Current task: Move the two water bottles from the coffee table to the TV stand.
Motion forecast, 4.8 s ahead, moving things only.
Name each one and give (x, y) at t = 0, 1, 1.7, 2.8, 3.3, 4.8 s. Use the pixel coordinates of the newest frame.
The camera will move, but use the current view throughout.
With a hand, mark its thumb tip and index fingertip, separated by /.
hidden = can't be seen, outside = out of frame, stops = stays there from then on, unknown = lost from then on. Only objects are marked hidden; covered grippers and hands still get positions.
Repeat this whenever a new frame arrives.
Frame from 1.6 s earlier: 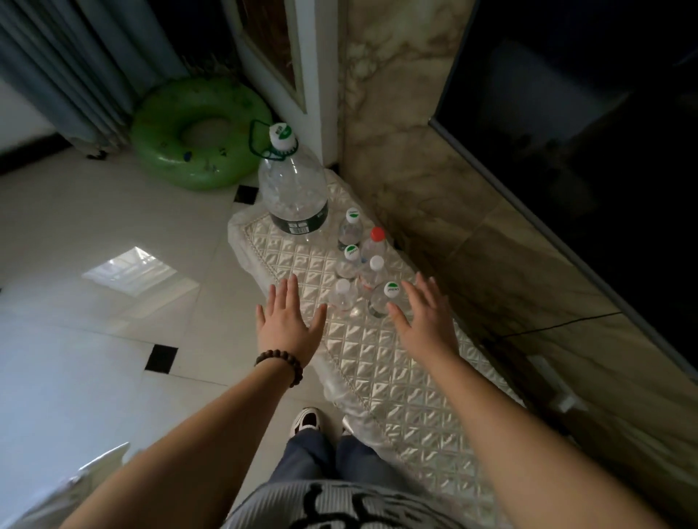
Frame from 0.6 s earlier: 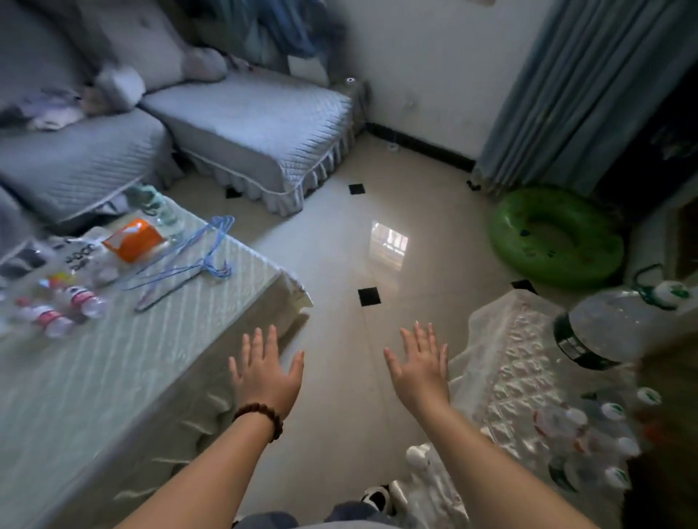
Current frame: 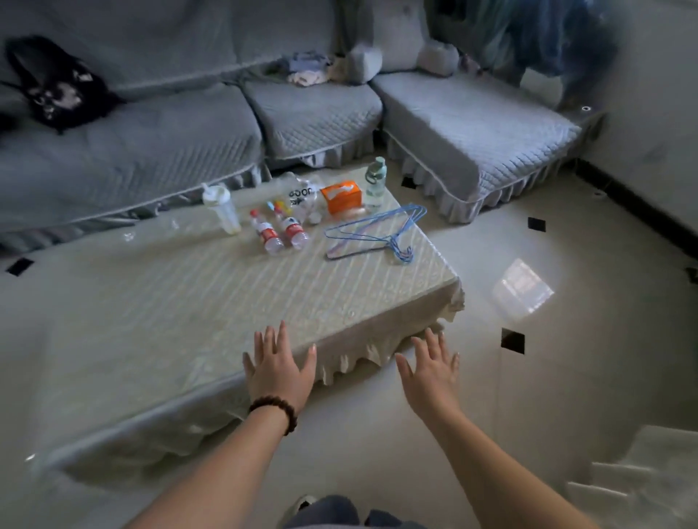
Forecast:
clear bottle with red cap and red label: (266, 232) (266, 232) (266, 232) (251, 220) (228, 166) (515, 351)
clear bottle with red cap and red label: (291, 228) (291, 228) (291, 228) (279, 207) (288, 149) (584, 466)
left hand: (309, 343)/(280, 319) (240, 248)/(213, 241) (268, 220)/(245, 222) (264, 218)/(246, 221) (244, 166)/(222, 164) (511, 387)/(517, 342)
right hand: (399, 351)/(413, 333) (297, 228)/(305, 221) (296, 210)/(302, 201) (272, 209)/(280, 191) (276, 150)/(294, 129) (559, 439)/(650, 489)

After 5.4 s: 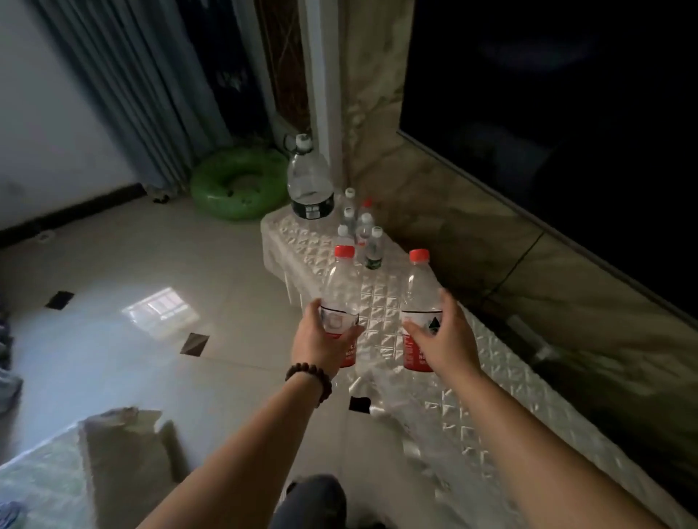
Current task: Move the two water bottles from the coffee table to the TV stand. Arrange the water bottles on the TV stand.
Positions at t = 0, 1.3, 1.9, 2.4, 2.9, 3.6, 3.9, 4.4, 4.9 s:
clear bottle with red cap and red label: (340, 305) (397, 262) (397, 276) stops
clear bottle with red cap and red label: (421, 311) (428, 267) (421, 281) (425, 275) stops
small bottle with green-and-white cap: (348, 221) (348, 221) (348, 221) (348, 221) (348, 221) (348, 221) (348, 221) (340, 217) (314, 212)
left hand: (364, 323)/(329, 299) (403, 274)/(394, 257) (404, 285)/(394, 267) (395, 264)/(386, 243) (351, 216)/(340, 203) (314, 190)/(309, 185) (342, 207)/(337, 197) (342, 209)/(338, 203) (318, 201)/(313, 197)
right hand: (402, 319)/(438, 287) (414, 269)/(437, 262) (408, 282)/(429, 275) (409, 263)/(439, 253) (393, 225)/(406, 223) (350, 195)/(360, 187) (348, 183)/(354, 174) (346, 192)/(346, 185) (345, 196)/(347, 189)

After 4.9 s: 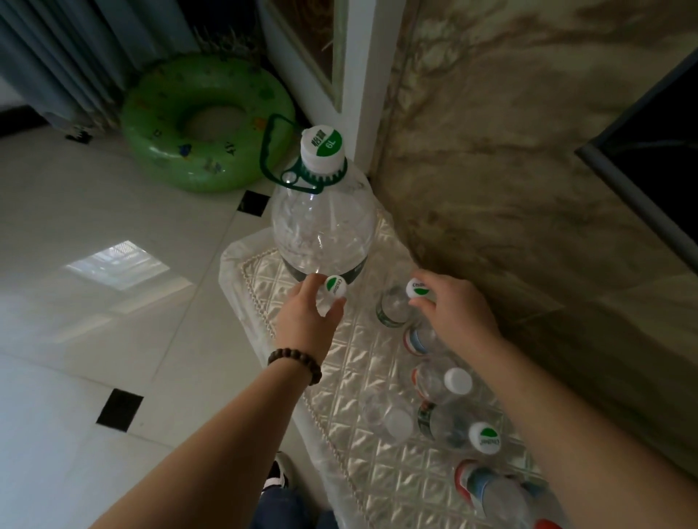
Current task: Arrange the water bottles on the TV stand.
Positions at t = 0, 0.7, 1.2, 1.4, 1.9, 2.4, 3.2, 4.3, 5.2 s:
small bottle with green-and-white cap: (399, 302) (376, 282) stops
clear bottle with white cap: (387, 414) (387, 414) (387, 414) (387, 414) (395, 415) (371, 348) (363, 333) stops
clear bottle with red cap and red label: (421, 338) (421, 338) (421, 338) (421, 338) (421, 338) (434, 333) (398, 316) stops
clear bottle with white cap: (438, 380) (438, 380) (438, 380) (438, 380) (438, 380) (438, 380) (438, 380) (410, 391) (382, 379)
small bottle with green-and-white cap: (456, 428) (456, 428) (456, 428) (456, 428) (456, 428) (456, 428) (456, 428) (455, 425) (416, 357)
left hand: (343, 299)/(331, 282) (356, 298)/(336, 276) (412, 413)/(376, 354) (426, 463)/(395, 390) (418, 433)/(380, 383) (390, 357)/(372, 328) (374, 347)/(355, 313) (435, 404)/(425, 369) (398, 385)/(384, 357)
right hand: (411, 295)/(414, 268) (383, 275)/(380, 244) (435, 324)/(453, 262) (464, 359)/(480, 300) (459, 348)/(470, 305) (449, 329)/(450, 303) (406, 317)/(412, 280) (463, 453)/(473, 392) (419, 364)/(421, 336)

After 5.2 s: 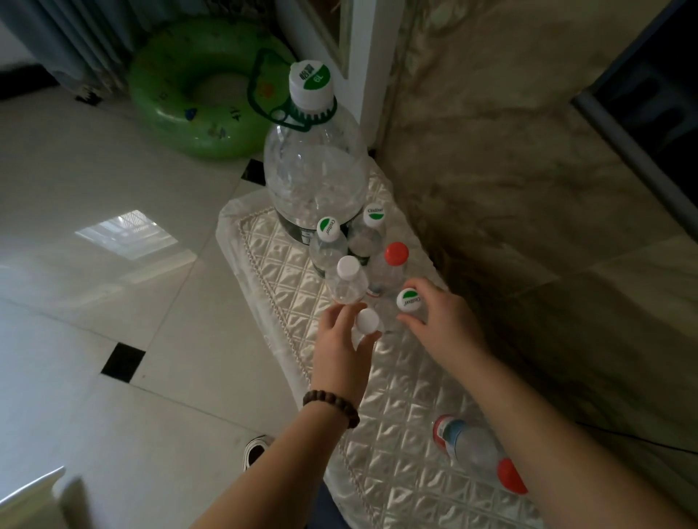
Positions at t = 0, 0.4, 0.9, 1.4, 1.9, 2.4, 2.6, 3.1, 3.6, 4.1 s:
clear bottle with red cap and red label: (474, 449) (474, 449) (474, 449) (474, 449) (474, 449) (474, 449) (474, 449) (474, 449) (474, 449) (439, 431)
clear bottle with red cap and red label: (539, 473) (539, 473) (539, 473) (539, 473) (539, 473) (539, 473) (539, 473) (539, 473) (539, 473) (515, 462)
left hand: (377, 331)/(366, 304) (387, 317)/(352, 289) (356, 281)/(342, 256) (357, 283)/(342, 257) (341, 339)/(313, 290) (355, 341)/(322, 279) (353, 345)/(321, 283) (400, 445)/(379, 376) (523, 518)/(485, 412) (473, 464)/(451, 417)
right hand: (399, 312)/(403, 285) (392, 306)/(405, 273) (384, 264)/(387, 241) (381, 265)/(383, 239) (353, 332)/(360, 295) (354, 320)/(364, 295) (349, 326)/(363, 293) (512, 440)/(534, 399) outside/(611, 482) (535, 474)/(552, 449)

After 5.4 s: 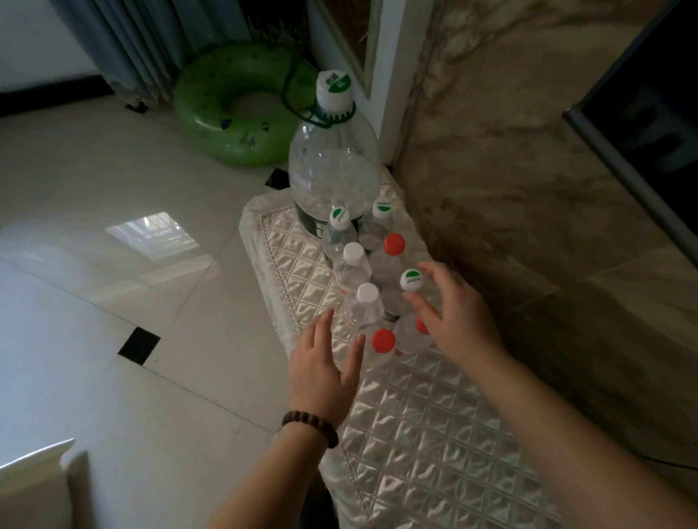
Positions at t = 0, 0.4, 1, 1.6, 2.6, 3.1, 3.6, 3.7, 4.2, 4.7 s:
clear bottle with red cap and red label: (376, 345) (376, 345) (376, 345) (376, 345) (364, 368) (365, 363) (365, 370) (367, 369) (373, 343) (376, 339)
clear bottle with red cap and red label: (410, 332) (410, 332) (410, 332) (410, 332) (410, 332) (387, 459) (433, 407) (437, 373) (415, 338) (415, 333)
left hand: (361, 334)/(334, 305) (304, 284)/(293, 261) (349, 226)/(342, 203) (347, 235)/(334, 202) (393, 371)/(375, 349) (396, 375)/(375, 349) (391, 385)/(374, 348) (393, 384)/(372, 347) (398, 349)/(374, 328) (400, 349)/(373, 324)
right hand: (407, 292)/(415, 264) (351, 263)/(344, 240) (387, 237)/(393, 213) (396, 254)/(403, 225) (424, 435)/(403, 389) (395, 485)/(379, 483) (419, 416)/(435, 370) (419, 384)/(442, 345) (403, 350)/(423, 318) (402, 347)/(421, 313)

